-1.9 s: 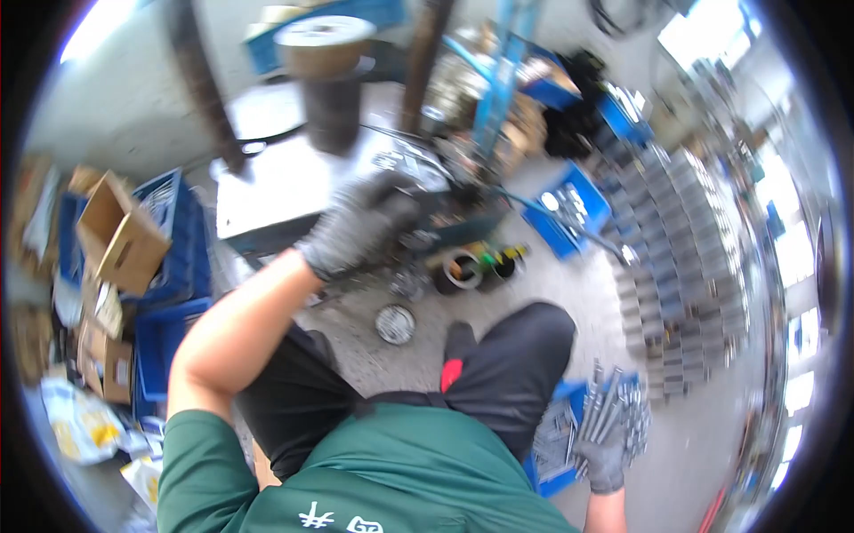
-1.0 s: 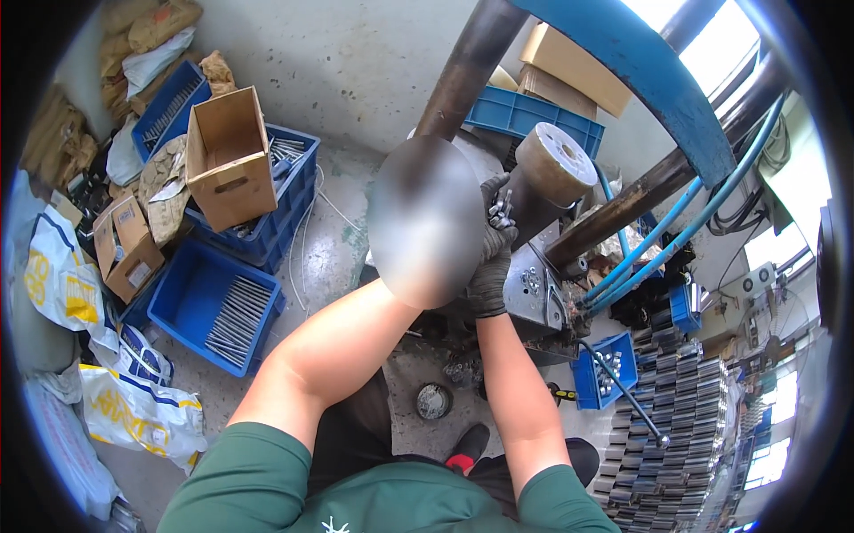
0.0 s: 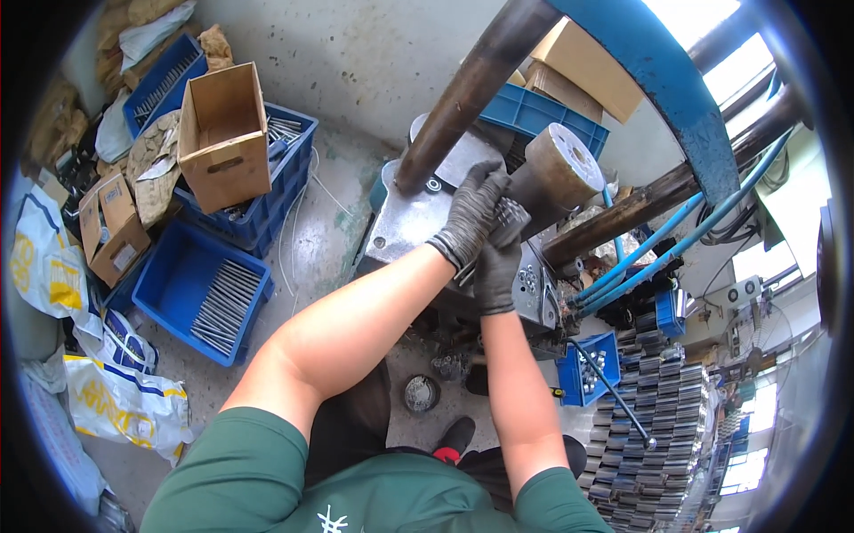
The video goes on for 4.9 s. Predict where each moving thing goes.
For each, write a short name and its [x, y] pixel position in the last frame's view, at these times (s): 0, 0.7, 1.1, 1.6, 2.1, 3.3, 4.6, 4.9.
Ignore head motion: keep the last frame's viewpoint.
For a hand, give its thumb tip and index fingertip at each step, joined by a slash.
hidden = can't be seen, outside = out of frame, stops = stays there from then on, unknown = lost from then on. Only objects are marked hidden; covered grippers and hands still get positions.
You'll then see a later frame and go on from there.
bundle of steel rods: [496, 229] [472, 245] [461, 240] stops
metal snap-ring pliers: hidden hidden [543, 294] [543, 295] [600, 304] [599, 332] [554, 337] [576, 336]
steel rod: hidden hidden hidden hidden [409, 201] [510, 316] [519, 288] [528, 306]
left hand: [503, 174]/[501, 163] [467, 194]/[465, 190] [450, 185]/[446, 179] [429, 206]/[426, 188] [406, 217]/[403, 191] [506, 313]/[514, 306] [533, 302]/[526, 305] [529, 312]/[524, 306]
right hand: [483, 226]/[501, 209] [495, 238]/[494, 231] [550, 265]/[551, 258] [540, 283]/[548, 276] [614, 297]/[599, 288] [583, 344]/[582, 318] [555, 353]/[560, 324] [565, 358]/[571, 324]

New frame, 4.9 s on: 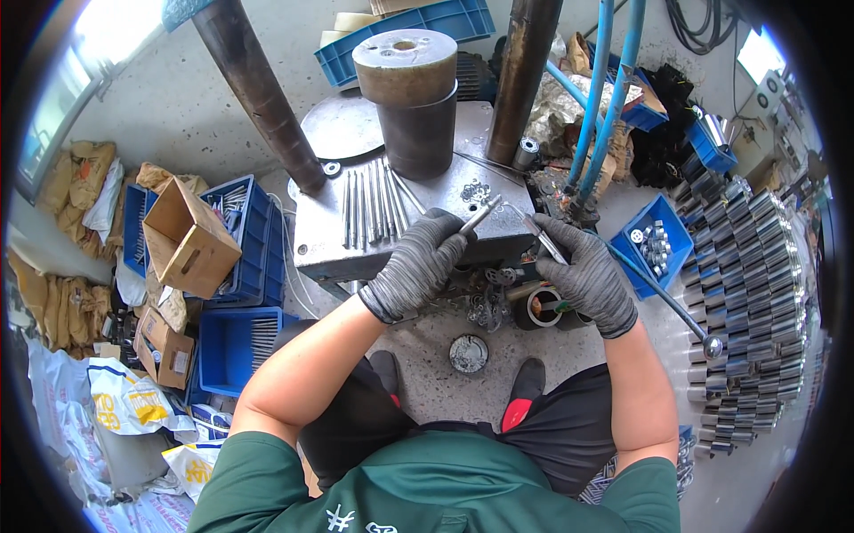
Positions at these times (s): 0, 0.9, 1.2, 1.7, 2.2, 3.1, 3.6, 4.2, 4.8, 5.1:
metal snap-ring pliers: [540, 236] [507, 264] [500, 270] [493, 269] [507, 233] [521, 219] [514, 240] [486, 250] [491, 251] [539, 222]
steel rod: [466, 229] [488, 237] [482, 240] [468, 218] [425, 195] [451, 224] [462, 232] [426, 214] [428, 215] [454, 216]
left hand: [464, 237]/[467, 231] [472, 244]/[488, 232] [461, 249]/[482, 234] [437, 216]/[471, 209] [435, 212]/[442, 180] [473, 239]/[470, 227] [477, 245]/[479, 240] [447, 228]/[445, 227] [453, 230]/[449, 230] [452, 231]/[457, 213]
right hand: [545, 267]/[538, 222] [525, 304]/[503, 262] [519, 306]/[495, 265] [494, 304]/[476, 281] [519, 238]/[511, 216] [492, 246]/[498, 222] [497, 259]/[495, 223] [516, 268]/[501, 234] [523, 265]/[504, 233] [541, 247]/[537, 212]

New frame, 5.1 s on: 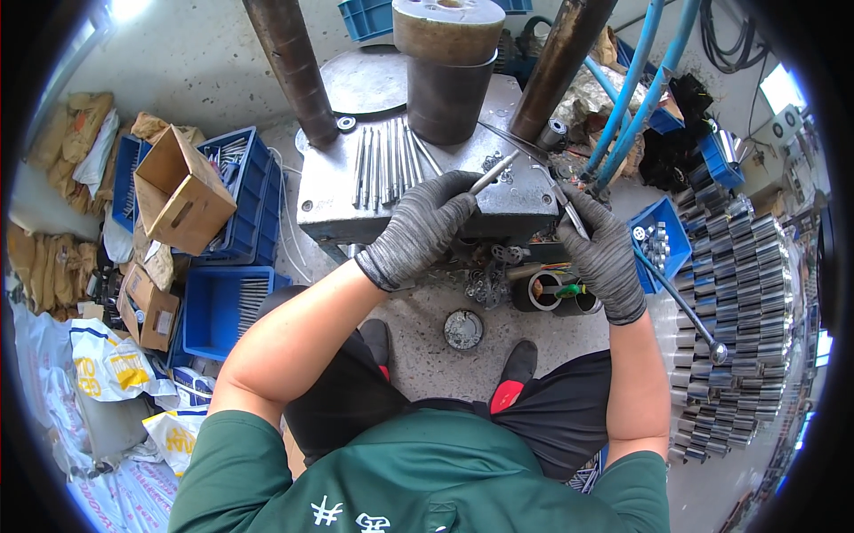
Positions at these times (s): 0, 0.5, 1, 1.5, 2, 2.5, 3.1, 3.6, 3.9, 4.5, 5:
metal snap-ring pliers: [566, 204] [555, 224] [542, 238] [529, 247] [524, 254] [522, 234] [534, 212] [516, 218] [514, 217] [534, 188] [536, 203]
steel rod: [478, 185] [486, 205] [486, 223] [488, 233] [482, 241] [432, 169] [328, 155] [326, 158] stops
steel rod: hidden hidden hidden hidden hidden hidden [355, 168] [355, 168] [348, 155] [436, 167] [483, 200]
left hand: [476, 201]/[480, 183] [468, 214]/[479, 192] [478, 227]/[487, 217] [487, 226]/[492, 230] [479, 239]/[498, 239] [431, 186]/[440, 171] [325, 167]/[331, 155] [350, 167]/[345, 148] [349, 173]/[343, 145] [446, 190]/[449, 176] [494, 214]/[490, 213]
right hand: [563, 229]/[562, 193] [563, 250]/[554, 210] [551, 268]/[540, 230] [536, 280]/[527, 239] [536, 281]/[522, 240] [518, 278]/[504, 240] [539, 232]/[540, 203] [525, 229]/[522, 205] [521, 223]/[522, 205] [504, 210]/[509, 185] [504, 225]/[515, 183]

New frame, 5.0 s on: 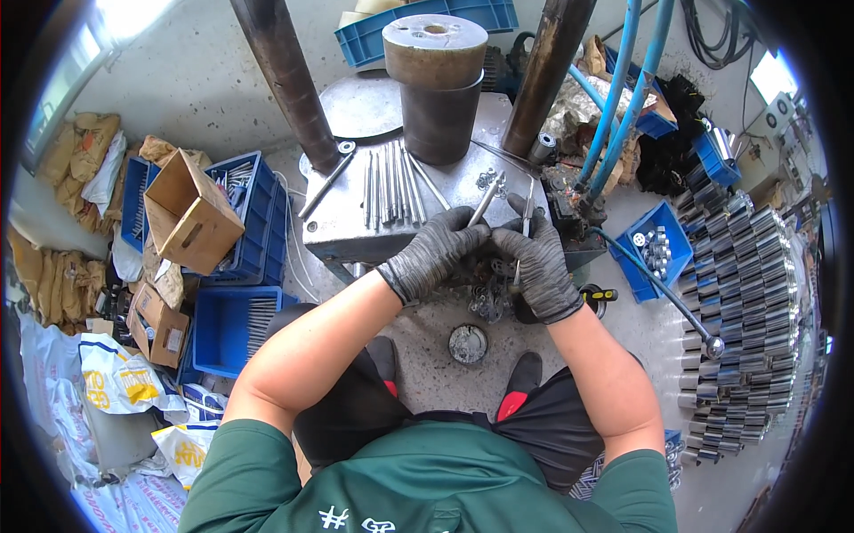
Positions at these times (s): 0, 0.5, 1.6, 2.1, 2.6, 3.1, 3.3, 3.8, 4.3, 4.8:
metal snap-ring pliers: [527, 216] [498, 238] [543, 217] [529, 245] [498, 259] [493, 267] [506, 247] [491, 221] [498, 236] [511, 218]
steel rod: [476, 216] [430, 193] [454, 200] [476, 224] [485, 231] [460, 202] [424, 179] [411, 182] [414, 185] [426, 188]
left hand: [487, 228]/[485, 228] [455, 204]/[450, 208] [445, 207]/[452, 211] [461, 231]/[466, 219] [458, 241]/[478, 226] [430, 202]/[470, 192] [413, 191]/[443, 165] [430, 195]/[440, 172] [430, 197]/[441, 180] [443, 204]/[451, 194]
right hand: [498, 238]/[508, 198] [514, 261]/[503, 215] [536, 240]/[535, 203] [536, 270]/[521, 232] [512, 288]/[492, 251] [495, 305]/[477, 274] [514, 260]/[506, 240] [508, 232]/[499, 211] [508, 241]/[495, 214] [505, 229]/[506, 216]

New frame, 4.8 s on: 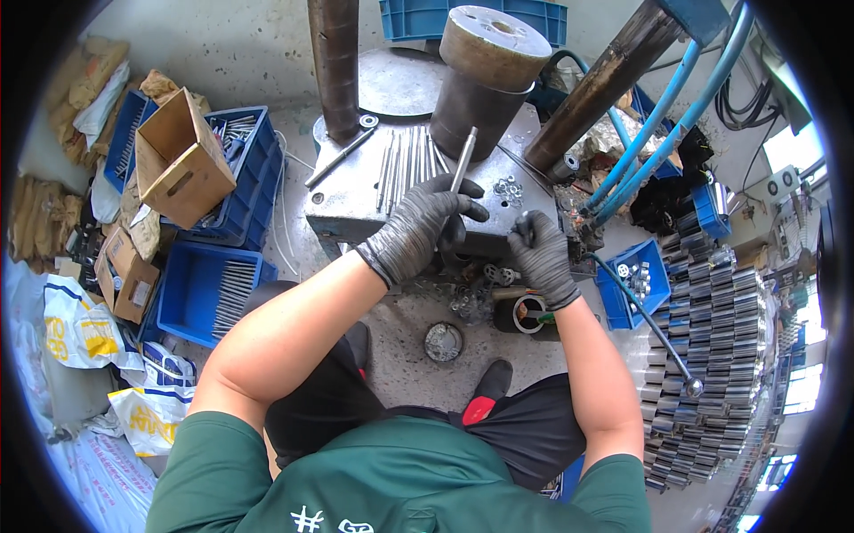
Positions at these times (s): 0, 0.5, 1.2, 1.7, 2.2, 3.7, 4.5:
metal snap-ring pliers: [522, 229] [535, 232] [516, 244] [546, 238] [559, 246] [537, 225] [507, 224]
steel rod: [456, 183] [493, 227] [457, 187] [480, 195] [492, 217] [364, 149] hidden
left hand: [470, 203]/[476, 194] [506, 244]/[500, 236] [482, 202]/[471, 204] [487, 205]/[486, 195] [475, 220]/[487, 204] [358, 155]/[370, 133] [378, 161]/[379, 145]
right hand: [514, 239]/[517, 226] [507, 252]/[514, 237] [527, 272]/[529, 226] [547, 257]/[544, 219] [560, 269]/[555, 234] [542, 235]/[537, 211] [522, 235]/[514, 211]

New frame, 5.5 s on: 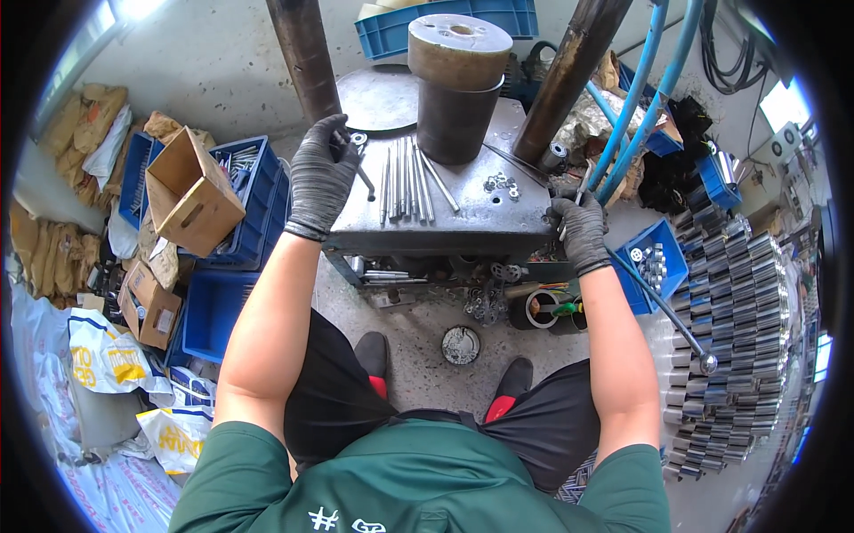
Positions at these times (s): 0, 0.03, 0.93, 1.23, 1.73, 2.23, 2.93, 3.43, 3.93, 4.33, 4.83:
metal snap-ring pliers: [580, 196] [580, 196] [541, 217] [514, 234] [499, 239] [501, 241] [551, 229] [518, 253] [501, 257] [500, 252] [502, 258]
steel rod: [355, 163] [356, 163] [478, 214] [454, 198] [436, 195] [440, 193] [475, 211] [492, 229] [488, 220] stops
left hand: [349, 148]/[345, 124] [353, 149]/[349, 127] [499, 228]/[495, 226] [477, 216]/[474, 217] [459, 210]/[452, 211] [463, 211]/[457, 213] [465, 224]/[463, 211] [471, 232]/[487, 217] [459, 227]/[488, 216] [460, 223]/[489, 214] [460, 215]/[497, 213]
right hand: [552, 202]/[560, 192] [553, 200]/[561, 192] [509, 230]/[517, 210] [501, 260]/[506, 218] [520, 263]/[508, 220] [523, 256]/[508, 221] [554, 249]/[549, 215] [528, 277]/[513, 243] [507, 280]/[494, 244] [507, 274]/[493, 241] [500, 282]/[492, 244]

